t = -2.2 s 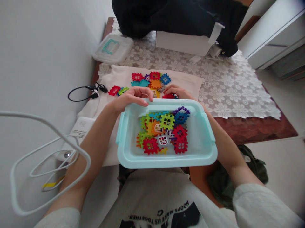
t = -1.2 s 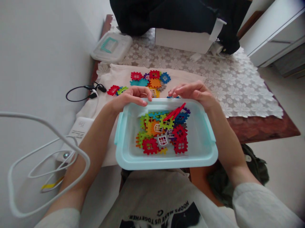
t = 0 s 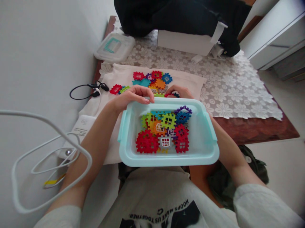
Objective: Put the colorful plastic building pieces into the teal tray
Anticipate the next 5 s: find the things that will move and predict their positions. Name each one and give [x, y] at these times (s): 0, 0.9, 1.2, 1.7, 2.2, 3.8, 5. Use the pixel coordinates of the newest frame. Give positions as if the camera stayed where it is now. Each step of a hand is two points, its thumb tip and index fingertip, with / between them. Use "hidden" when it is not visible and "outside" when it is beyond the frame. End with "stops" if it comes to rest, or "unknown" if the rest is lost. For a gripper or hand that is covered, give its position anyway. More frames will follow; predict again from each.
lime green and red building pieces: hidden [168, 96] [170, 95] [188, 78] [205, 87] [169, 121] [169, 121]
right hand: [167, 96]/[167, 97] [165, 100]/[163, 97] [168, 99]/[167, 97] [187, 81]/[183, 77] [203, 87]/[182, 85] [165, 100]/[161, 90] [167, 100]/[164, 90]

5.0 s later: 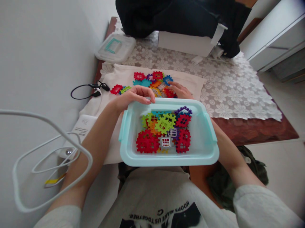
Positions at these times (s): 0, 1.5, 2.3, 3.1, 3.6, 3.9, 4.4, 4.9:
orange and red building pieces: [167, 92] [177, 112] [165, 129] stops
gray window building pieces: hidden hidden hidden [175, 96] [176, 96] [178, 92] [179, 88] [186, 90]
right hand: [167, 100]/[164, 90] [215, 92]/[179, 92] [167, 103]/[161, 100] [173, 101]/[169, 97] [176, 99]/[170, 94] [172, 96]/[170, 88] [173, 92]/[173, 81] [182, 91]/[186, 88]

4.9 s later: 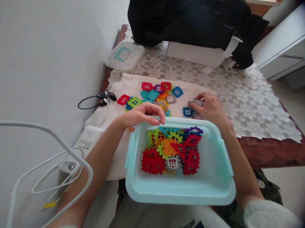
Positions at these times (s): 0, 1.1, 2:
gray window building pieces: [197, 104] [190, 160] [195, 171]
blue building piece: [188, 112] [188, 112] [184, 100]
right hand: [191, 103]/[196, 100] [199, 103]/[192, 101] [187, 98]/[187, 95]

